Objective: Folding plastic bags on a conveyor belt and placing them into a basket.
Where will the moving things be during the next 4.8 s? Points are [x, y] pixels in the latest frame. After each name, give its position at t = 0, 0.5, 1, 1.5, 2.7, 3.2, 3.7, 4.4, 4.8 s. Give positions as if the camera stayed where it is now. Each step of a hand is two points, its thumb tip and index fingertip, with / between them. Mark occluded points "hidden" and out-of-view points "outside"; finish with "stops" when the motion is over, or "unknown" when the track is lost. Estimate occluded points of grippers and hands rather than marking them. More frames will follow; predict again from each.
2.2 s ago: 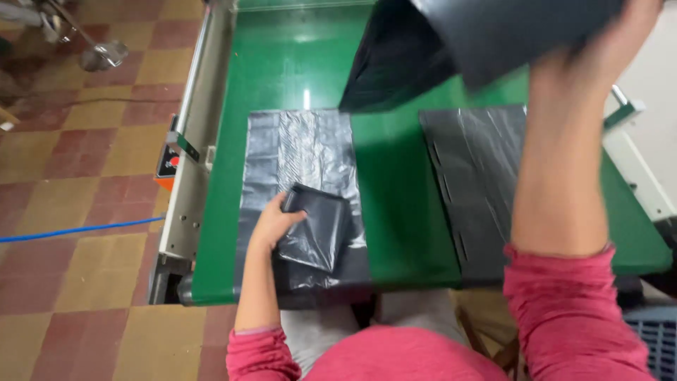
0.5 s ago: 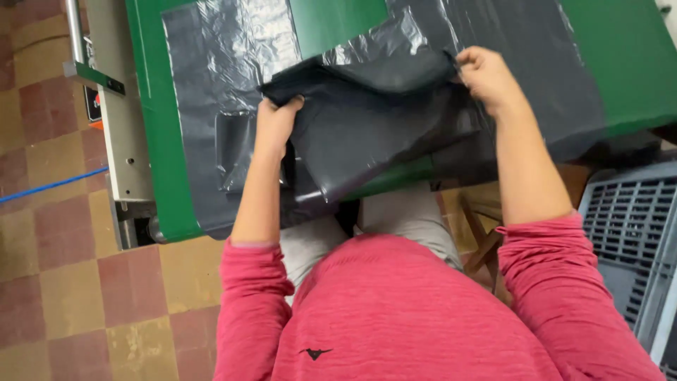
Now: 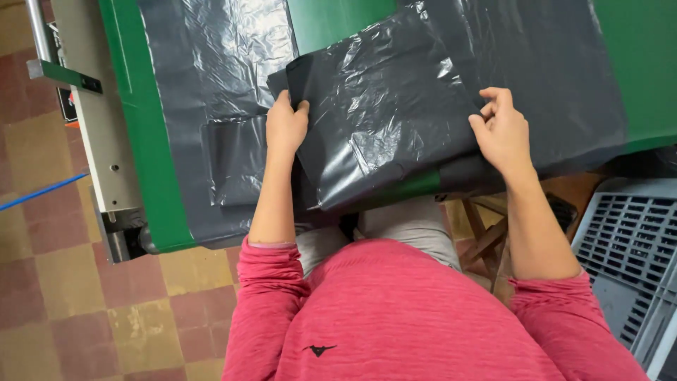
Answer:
black plastic bag: [381, 111] [364, 130] [375, 146] [385, 140] [437, 145] [444, 145] [284, 167] [264, 156] hidden
stack of folded black plastic bags: [239, 161] [239, 161] [239, 161] [239, 161] [239, 161] [239, 161] [239, 161] [274, 159] [305, 159]
left hand: [305, 101]/[295, 99] [392, 147]/[386, 130] [273, 155]/[317, 135] [358, 167]/[330, 132] [398, 133]/[394, 152] [412, 130]/[398, 128] [253, 174]/[234, 168] [241, 149]/[222, 142] [255, 209]/[226, 184]
right hand: [474, 118]/[486, 95] [378, 59]/[359, 26] [417, 91]/[417, 93] [396, 163]/[388, 116] [446, 180]/[439, 165] [461, 166]/[454, 158] [318, 163]/[325, 136] [276, 157]/[284, 123] [316, 156]/[308, 135]

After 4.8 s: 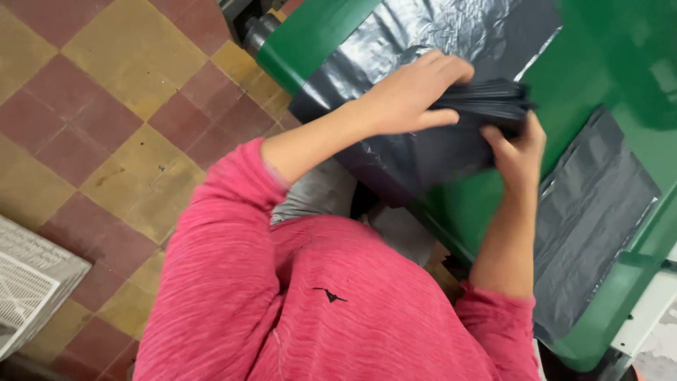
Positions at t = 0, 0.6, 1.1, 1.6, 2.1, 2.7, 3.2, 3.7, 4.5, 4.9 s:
stack of folded black plastic bags: [471, 122] [534, 177] [551, 168] stops
black plastic bag: [434, 48] [429, 90] [418, 78] [422, 59] [419, 55] [421, 64] [403, 79] [428, 85] [458, 98] [578, 145]
left hand: [453, 121]/[466, 78] [348, 118]/[366, 107] [319, 137]/[331, 122] outside outside outside [409, 63]/[400, 16] [371, 109]/[367, 102] [472, 61]/[460, 48] [591, 119]/[597, 101]
right hand: [486, 129]/[500, 108] [483, 188]/[515, 178] [427, 209]/[424, 179] [511, 40]/[522, 33] [479, 35]/[494, 21] [467, 110]/[476, 100] [407, 64]/[437, 32] [388, 126]/[399, 92] [480, 116]/[472, 106] [581, 180]/[628, 167]

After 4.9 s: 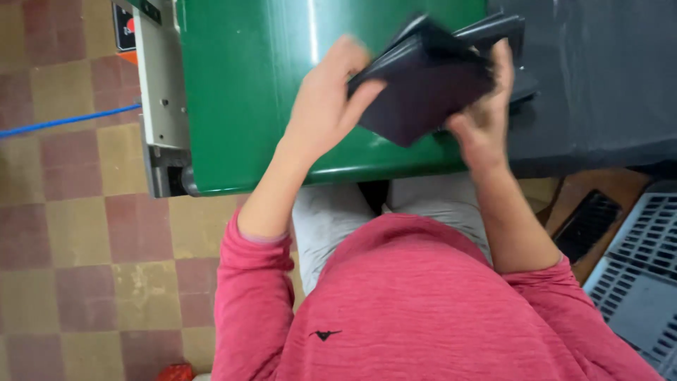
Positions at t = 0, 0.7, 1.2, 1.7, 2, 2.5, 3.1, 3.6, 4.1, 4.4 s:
stack of folded black plastic bags: [510, 58] [465, 86] [324, 111] [314, 93] stops
black plastic bag: [423, 83] [470, 77] hidden hidden hidden hidden hidden hidden hidden hidden
black plastic bag: [598, 69] [598, 69] [598, 69] [598, 69] [590, 42] [581, 3] outside outside [559, 15] [539, 40]
left hand: [379, 83]/[362, 70] [474, 44]/[442, 28] [326, 76]/[307, 73] [475, 163]/[504, 142] [523, 159]/[544, 149] outside outside [403, 26]/[449, 34] [486, 65]/[475, 21] [496, 106]/[471, 47]
right hand: [447, 118]/[494, 52] [486, 104]/[523, 85] [379, 165]/[394, 132] [517, 178]/[520, 156] [569, 170]/[562, 158] outside outside [612, 21]/[616, 7] [529, 67]/[548, 14] [524, 54]/[558, 9]

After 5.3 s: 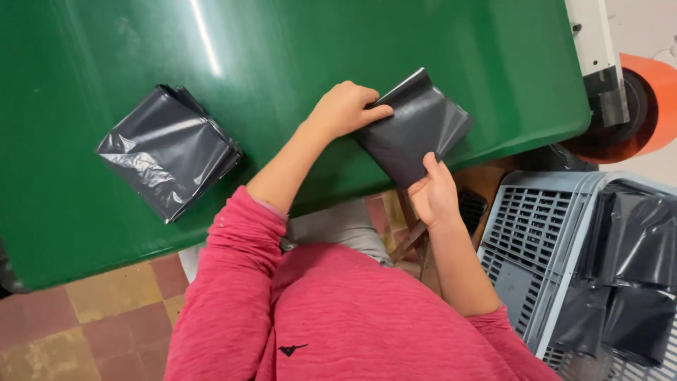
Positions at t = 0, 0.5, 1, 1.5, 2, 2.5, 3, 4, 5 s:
stack of folded black plastic bags: [169, 152] [169, 152] [169, 152] [217, 144] [225, 142] [245, 151] [239, 208] [594, 333] [605, 331]
black plastic bag: [415, 127] [418, 154] [252, 165] [178, 170] [187, 167] hidden hidden hidden hidden
left hand: [390, 108]/[369, 111] [406, 118]/[401, 114] [164, 163]/[137, 153] [189, 231]/[174, 232] [169, 226]/[164, 222] [223, 140]/[209, 122] [236, 207]/[230, 176] [450, 175]/[461, 160] [430, 183]/[445, 172]
right hand: [430, 153]/[418, 141] [454, 174]/[472, 165] [312, 121]/[308, 105] [236, 129]/[239, 120] [245, 133]/[254, 113] [232, 170]/[251, 128] [248, 219]/[277, 154] [621, 365]/[618, 358] [598, 306]/[617, 301]

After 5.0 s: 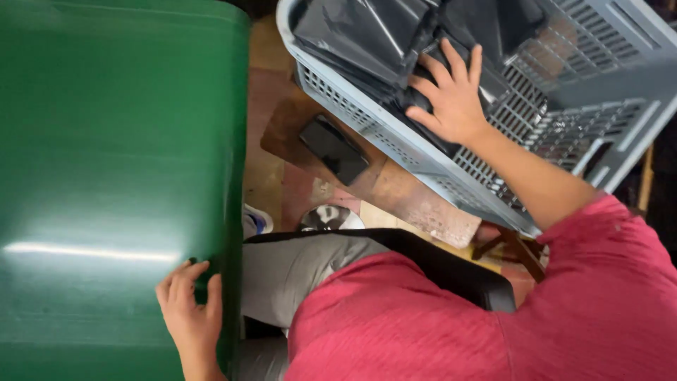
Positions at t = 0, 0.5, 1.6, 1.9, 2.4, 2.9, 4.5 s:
stack of folded black plastic bags: [450, 95] [458, 92] [454, 85] [450, 87] [459, 83] [459, 83] hidden
left hand: [213, 279]/[201, 268] [374, 200]/[377, 166] [422, 191]/[439, 130] [422, 199]/[438, 136] [418, 194]/[434, 136] [401, 241]/[402, 198] outside
right hand: [405, 115]/[411, 83] [502, 100]/[474, 104] [468, 105]/[440, 119] [480, 102]/[471, 106] [331, 54]/[320, 22] [331, 69]/[319, 40] [206, 328]/[183, 322]

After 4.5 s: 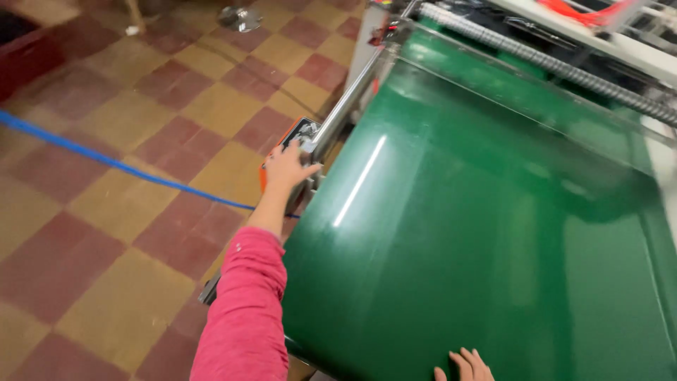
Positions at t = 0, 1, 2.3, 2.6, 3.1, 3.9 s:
left hand: [319, 170]/[296, 141] [420, 347]/[416, 315] [407, 367]/[412, 348] [411, 373]/[416, 353] [413, 374]/[418, 357] [415, 361]/[412, 357]
right hand: [438, 366]/[456, 353] [448, 379]/[465, 353] outside/[507, 366] outside/[504, 372] stops

